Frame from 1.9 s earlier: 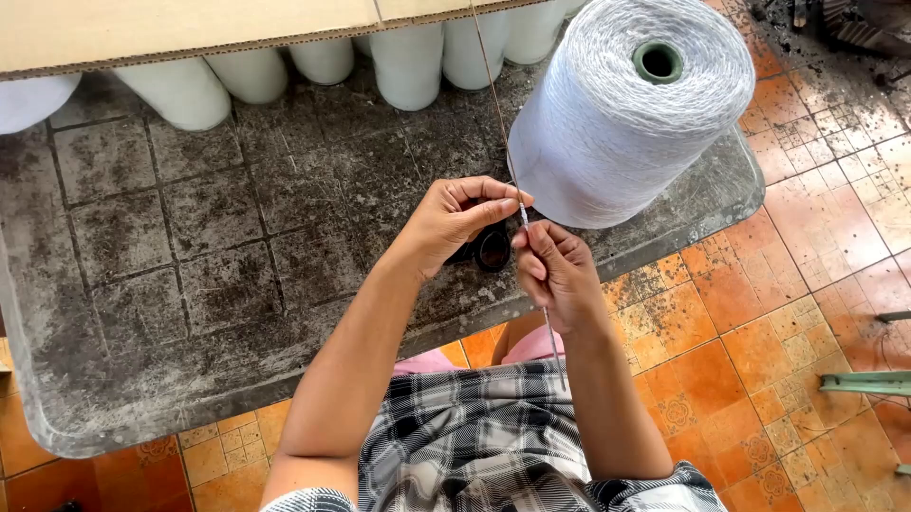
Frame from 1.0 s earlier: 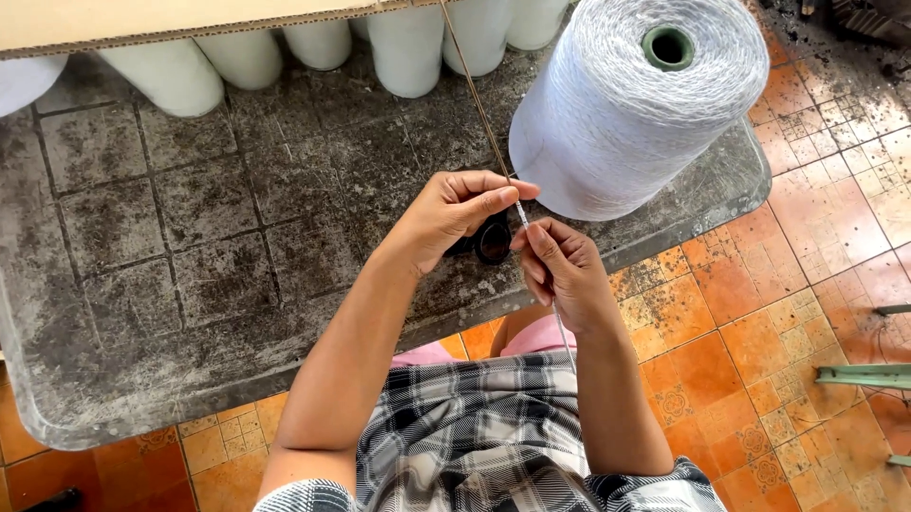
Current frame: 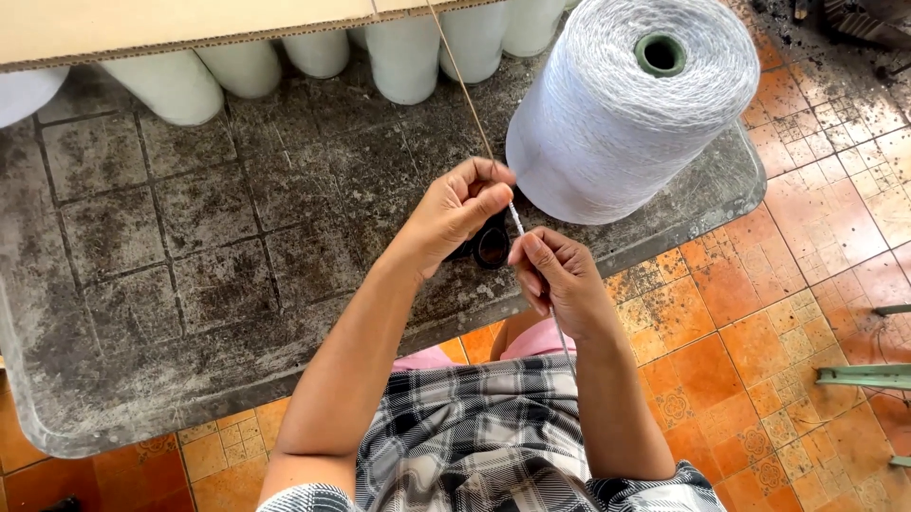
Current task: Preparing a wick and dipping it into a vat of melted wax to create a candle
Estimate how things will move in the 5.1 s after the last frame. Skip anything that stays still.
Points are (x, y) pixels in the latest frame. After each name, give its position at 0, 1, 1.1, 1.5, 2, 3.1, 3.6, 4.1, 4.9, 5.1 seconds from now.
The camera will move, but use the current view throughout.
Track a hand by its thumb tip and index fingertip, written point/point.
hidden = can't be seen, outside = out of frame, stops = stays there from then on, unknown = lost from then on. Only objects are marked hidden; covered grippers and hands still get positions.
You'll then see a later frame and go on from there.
left hand: (510, 188)/(512, 177) (514, 196)/(504, 192) (515, 200)/(503, 198) (515, 193)/(516, 189) (524, 207)/(520, 203) (528, 199)/(526, 195) (530, 202)/(527, 198) (528, 206)/(527, 200) (524, 200)/(526, 195) (523, 200)/(525, 192)
right hand: (529, 234)/(513, 257) (514, 248)/(527, 232) (512, 242)/(522, 237) (533, 225)/(512, 243) (527, 218)/(526, 223) (541, 218)/(520, 234) (538, 218)/(520, 230) (528, 221)/(514, 233) (532, 220)/(517, 236) (523, 221)/(520, 230)

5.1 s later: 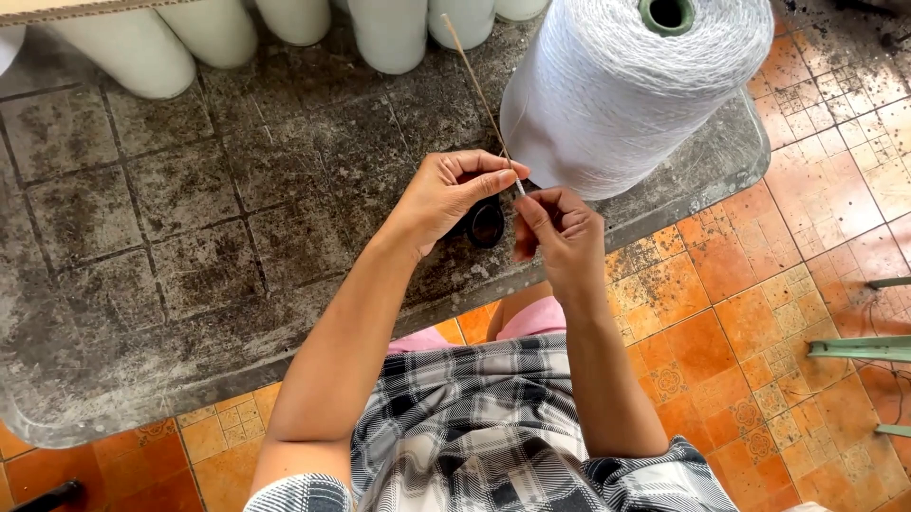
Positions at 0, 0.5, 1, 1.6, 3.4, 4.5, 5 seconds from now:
thin wooden stick wrapped in white thread: (521, 191) (521, 191) (520, 188) (520, 186) hidden (508, 174) (513, 186)
strand of white wick thread: (520, 188) (520, 187) (519, 184) (517, 180) (613, 242) (472, 263) (476, 265)
left hand: (519, 174)/(521, 166) (516, 172)/(519, 166) (514, 172)/(520, 165) (518, 184)/(514, 180) (494, 136)/(487, 95) (498, 164)/(505, 161) (506, 171)/(509, 164)
right hand: (519, 197)/(516, 207) (526, 197)/(517, 214) (523, 195)/(513, 212) (522, 188)/(526, 183) outside (504, 175)/(505, 192) (511, 182)/(503, 197)

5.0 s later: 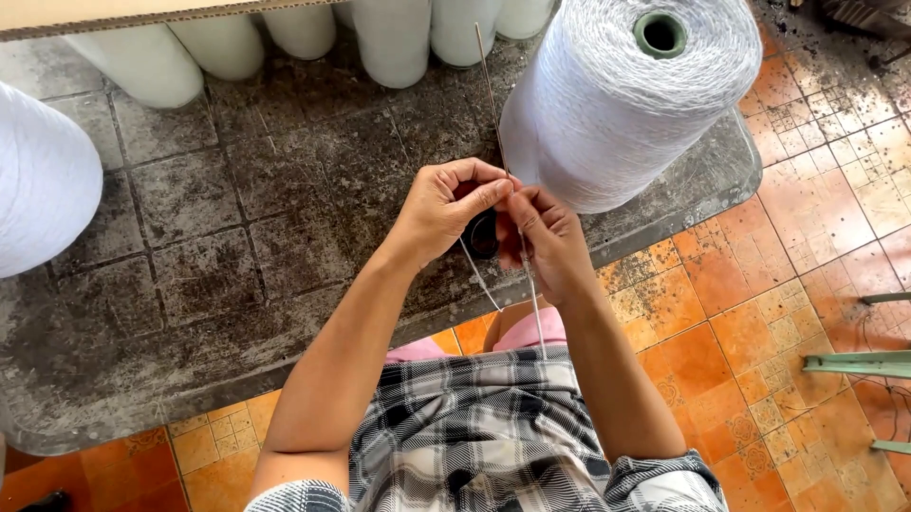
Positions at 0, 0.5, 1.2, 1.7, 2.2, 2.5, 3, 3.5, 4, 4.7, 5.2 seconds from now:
thin wooden stick wrapped in white thread: (515, 199) (512, 212) (514, 215) (516, 216) (520, 214) (521, 218) (519, 213) stops
left hand: (509, 185)/(511, 178) (516, 206)/(509, 198) (513, 199)/(507, 191) (520, 202)/(511, 191) (522, 198)/(527, 190) (528, 210)/(523, 200) (517, 199)/(518, 187) (510, 186)/(519, 162) (504, 183)/(502, 170) (515, 187)/(523, 172) (504, 182)/(508, 173)
right hand: (514, 196)/(505, 210) (509, 218)/(507, 224) (522, 218)/(507, 231) (523, 220)/(510, 232) (530, 220)/(511, 244) (509, 221)/(510, 224) (524, 215)/(505, 230) (526, 217)/(508, 234) (522, 220)/(507, 233) (525, 220)/(511, 238) (526, 221)/(511, 245)

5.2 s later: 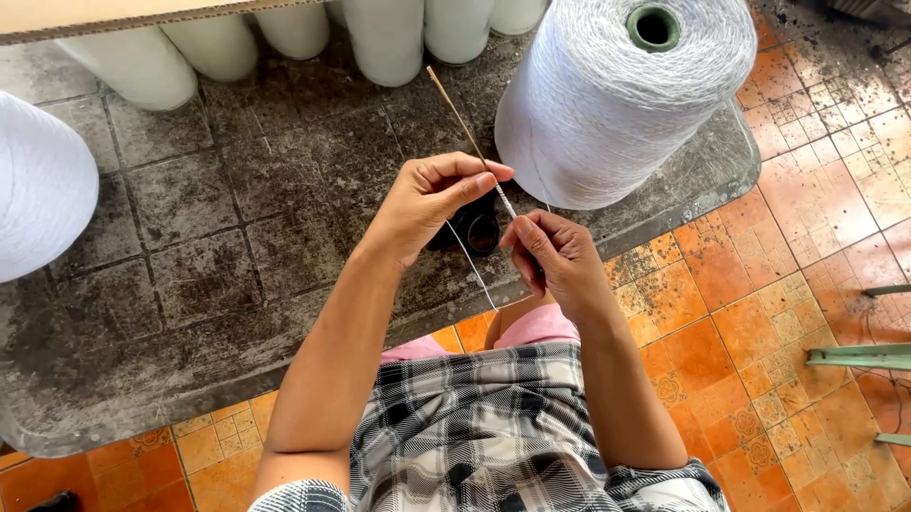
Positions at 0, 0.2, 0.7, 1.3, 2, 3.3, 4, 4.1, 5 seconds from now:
thin wooden stick wrapped in white thread: (510, 209) (505, 205) (506, 192) (517, 196) (508, 203) (514, 198) (522, 215) (522, 217) (534, 219)
strand of white wick thread: (477, 273) (475, 275) (469, 279) (476, 283) (480, 284) (476, 290) (492, 293) stops
left hand: (497, 180)/(501, 170) (500, 188)/(490, 181) (503, 181)/(499, 168) (504, 184)/(506, 173) (503, 186)/(499, 178) (506, 188)/(507, 175) (517, 197)/(518, 191) (524, 201)/(525, 195) (537, 213)/(530, 207)
right hand: (520, 219)/(506, 243) (506, 215)/(503, 219) (502, 208)/(501, 205) (517, 204)/(512, 213) (515, 198)/(502, 217) (520, 201)/(508, 217) (503, 214)/(509, 210) (506, 219)/(514, 210) (524, 219)/(527, 230)

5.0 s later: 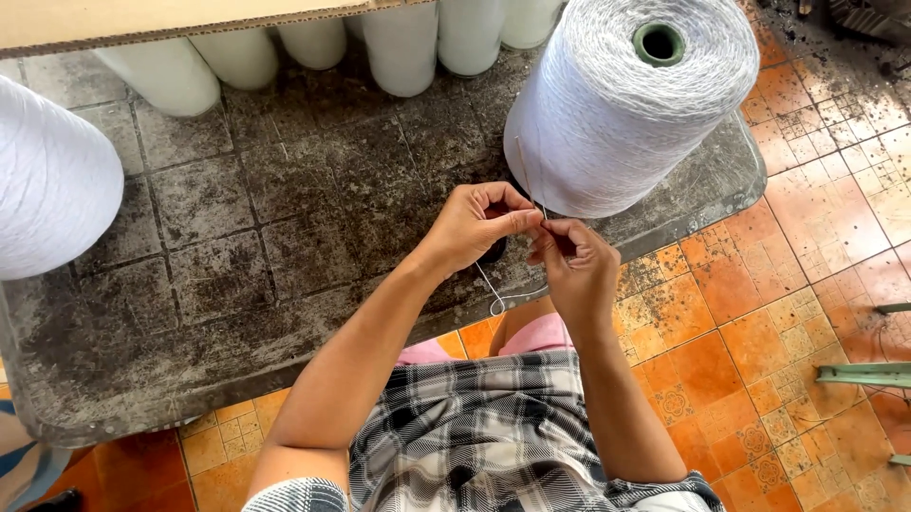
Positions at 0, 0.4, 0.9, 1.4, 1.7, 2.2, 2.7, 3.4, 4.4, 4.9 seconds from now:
thin wooden stick wrapped in white thread: (544, 225) (543, 226) (543, 223) (568, 227) (564, 239) (547, 208) (535, 203) (525, 216) stops
strand of white wick thread: (497, 297) (499, 296) (499, 294) (488, 284) (482, 290) stops
left hand: (547, 219)/(540, 213) (540, 211)/(537, 205) (538, 204)/(540, 195) (527, 210)/(530, 199) (520, 202)/(527, 198) (515, 216)/(534, 179) (516, 199)/(522, 184) (513, 192)/(518, 183) (517, 204)/(517, 189) (514, 204)/(519, 195)
right hand: (534, 225)/(536, 236) (523, 230)/(528, 231) (548, 214)/(530, 232) (536, 201)/(539, 197) (536, 201)/(544, 188) (528, 198)/(537, 183) (523, 199)/(531, 190) (509, 209)/(522, 200) (522, 208)/(511, 220) (524, 210)/(514, 219)

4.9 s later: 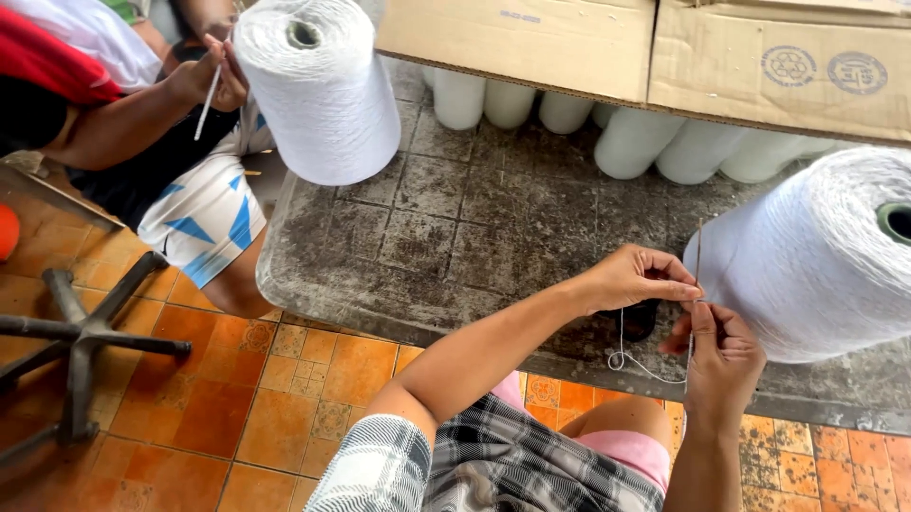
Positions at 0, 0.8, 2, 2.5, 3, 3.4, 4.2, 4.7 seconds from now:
thin wooden stick wrapped in white thread: (695, 316) (698, 299) (699, 313) (702, 309) (725, 196) outside outside outside
strand of white wick thread: (619, 356) (620, 346) (621, 341) (630, 321) (677, 225) outside outside outside
left hand: (692, 295)/(697, 291) (697, 289)/(705, 285) (701, 295)/(703, 292) (705, 282)/(708, 274) (688, 185)/(681, 184) outside outside outside
right hand: (702, 303)/(686, 307) (701, 291)/(682, 298) (692, 307)/(705, 311) (695, 290)/(702, 288) (693, 184)/(691, 160) outside outside outside

